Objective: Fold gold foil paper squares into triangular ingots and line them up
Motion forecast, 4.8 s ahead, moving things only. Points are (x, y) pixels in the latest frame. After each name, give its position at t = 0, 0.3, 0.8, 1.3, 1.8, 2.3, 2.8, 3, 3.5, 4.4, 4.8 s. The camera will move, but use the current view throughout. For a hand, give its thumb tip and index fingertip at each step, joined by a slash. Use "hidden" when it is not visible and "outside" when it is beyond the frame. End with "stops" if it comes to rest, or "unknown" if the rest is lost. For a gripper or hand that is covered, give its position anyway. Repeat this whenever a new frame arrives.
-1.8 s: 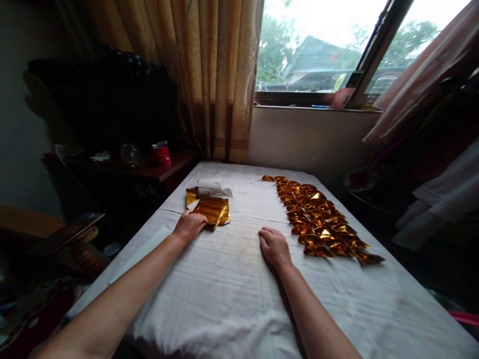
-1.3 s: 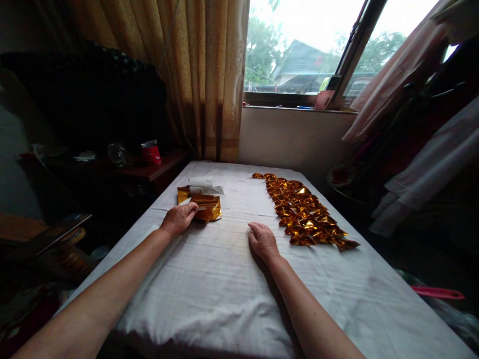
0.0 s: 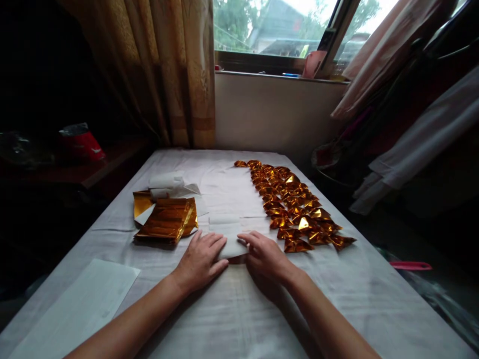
gold foil paper square with white backing: (228, 239) (227, 231) (223, 226) (223, 229) (225, 233) (223, 222) (224, 218) (224, 217) (223, 218) stops
left hand: (225, 261)/(228, 242) (221, 246)/(224, 232) (214, 233)/(210, 209) (225, 251)/(232, 234) (224, 247)/(231, 237) (217, 218)/(214, 216) (212, 214)/(209, 215) (213, 215)/(212, 215) (211, 213)/(211, 219) (206, 217)/(210, 213) (222, 226)/(225, 228)
right hand: (251, 255)/(235, 240) (246, 240)/(235, 237) (239, 225)/(238, 216) (240, 231)/(236, 216) (235, 231)/(237, 229) (229, 218)/(235, 216) (236, 208)/(238, 215) (236, 209)/(238, 217) (235, 208)/(238, 218) (232, 213)/(234, 219) (232, 213)/(234, 219)

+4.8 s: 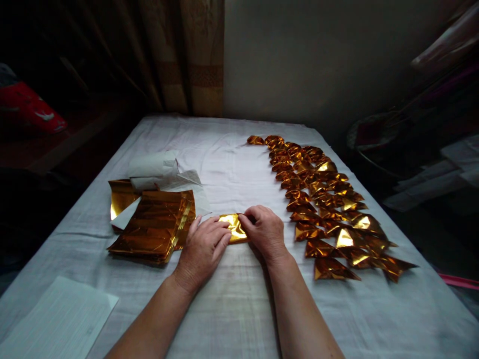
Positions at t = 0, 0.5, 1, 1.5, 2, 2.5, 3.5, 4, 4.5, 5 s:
left hand: (229, 236)/(233, 237) (226, 236)/(230, 237) (228, 238)/(229, 238) (229, 238)/(229, 238) (232, 238)/(229, 237) (233, 238)/(230, 237) (214, 243)/(228, 229) (210, 243)/(228, 227) (209, 241)/(228, 222) (225, 242)/(228, 238)
right hand: (243, 215)/(245, 222) (241, 223)/(240, 224) (238, 239)/(243, 240) (238, 258)/(232, 239) (254, 242)/(248, 224) (237, 218)/(245, 201) (250, 215)/(249, 197) (243, 225)/(246, 207) (247, 247)/(240, 238) (242, 245)/(238, 235)

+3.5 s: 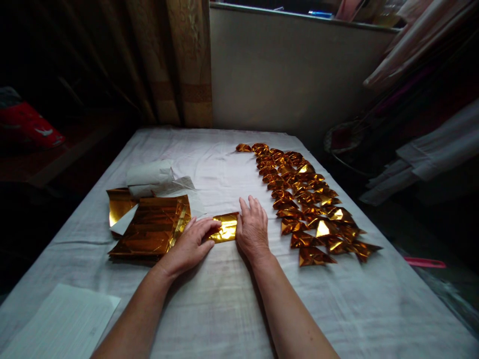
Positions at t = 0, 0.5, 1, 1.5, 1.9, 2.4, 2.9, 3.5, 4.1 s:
left hand: (210, 242)/(222, 228) (206, 243)/(222, 227) (205, 240)/(222, 222) (220, 240)/(222, 237) (217, 231)/(215, 233) (220, 233)/(212, 240) (214, 230)/(213, 233) (233, 243)/(238, 234) (232, 247)/(233, 234)
right hand: (242, 215)/(239, 199) (236, 224)/(237, 209) (240, 243)/(233, 235) (235, 242)/(231, 233) (231, 229)/(228, 231) (237, 227)/(236, 232) (236, 223)/(239, 228) (237, 222)/(240, 228) (242, 220)/(239, 223)

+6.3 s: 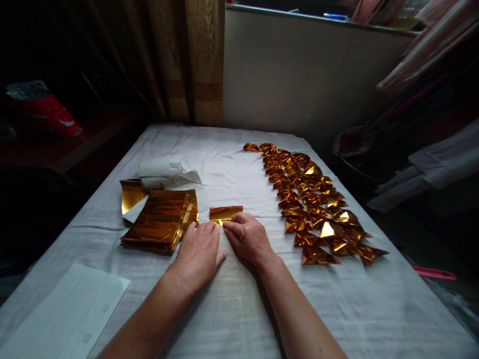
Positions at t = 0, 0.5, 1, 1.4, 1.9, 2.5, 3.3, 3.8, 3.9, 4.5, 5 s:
gold foil paper square with white backing: (226, 215) (226, 215) (227, 214) (229, 213) (230, 212) (230, 200) (235, 208) (231, 209) (232, 215) stops
left hand: (225, 251)/(220, 231) (221, 249)/(220, 230) (217, 248)/(220, 230) (218, 242)/(220, 225) (218, 240)/(219, 219) (235, 229)/(233, 209) (214, 215)/(223, 212) (214, 219)/(223, 217) (215, 222)/(224, 222) (224, 230)/(222, 231) (219, 226)/(222, 216)
right hand: (227, 228)/(222, 227) (243, 221)/(239, 222) (245, 216)/(243, 208) (244, 219)/(243, 211) (246, 221)/(243, 210) (236, 216)/(236, 210) (248, 211)/(259, 189) (251, 216)/(242, 214) (250, 221)/(240, 218) (247, 224)/(243, 225) (245, 220)/(248, 224)

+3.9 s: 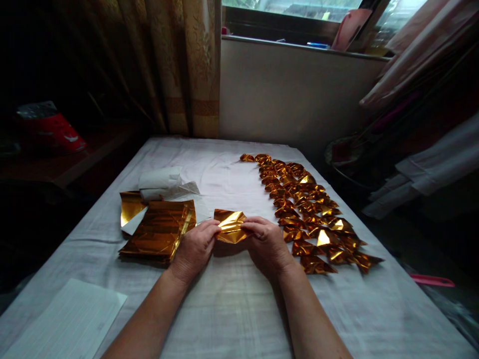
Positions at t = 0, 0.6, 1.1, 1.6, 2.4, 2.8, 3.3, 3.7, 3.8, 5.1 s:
left hand: (214, 233)/(222, 232) (222, 241)/(221, 242) (218, 236)/(220, 227) (237, 252)/(240, 241) (231, 249)/(234, 246) (219, 259)/(221, 253) (219, 243)/(215, 244) (218, 240)/(218, 234) (217, 239)/(218, 234) (214, 223)/(211, 212)
right hand: (247, 231)/(238, 229) (244, 234)/(241, 235) (243, 230)/(246, 234) (242, 229)/(247, 232) (247, 228)/(246, 221) (246, 228)/(246, 225) (244, 233)/(244, 222) (246, 235)/(245, 225) (247, 235)/(245, 224) (246, 224)/(244, 232)

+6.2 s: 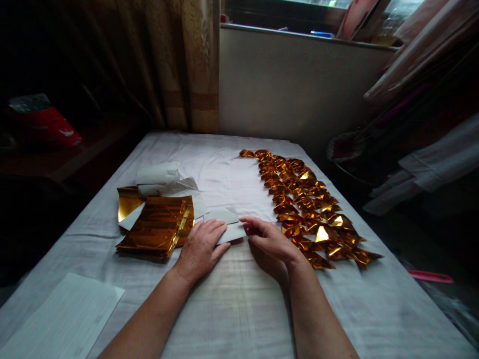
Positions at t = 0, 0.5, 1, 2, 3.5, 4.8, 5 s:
left hand: (227, 243)/(229, 229) (231, 246)/(234, 239) (219, 231)/(225, 222) (239, 266)/(232, 232) (218, 265)/(218, 230) (221, 242)/(222, 236) (222, 241)/(222, 237)
right hand: (251, 237)/(237, 222) (244, 237)/(237, 238) (243, 227)/(239, 229) (236, 226)/(242, 222) (219, 239)/(215, 221) (228, 242)/(224, 234) (228, 242)/(223, 234)

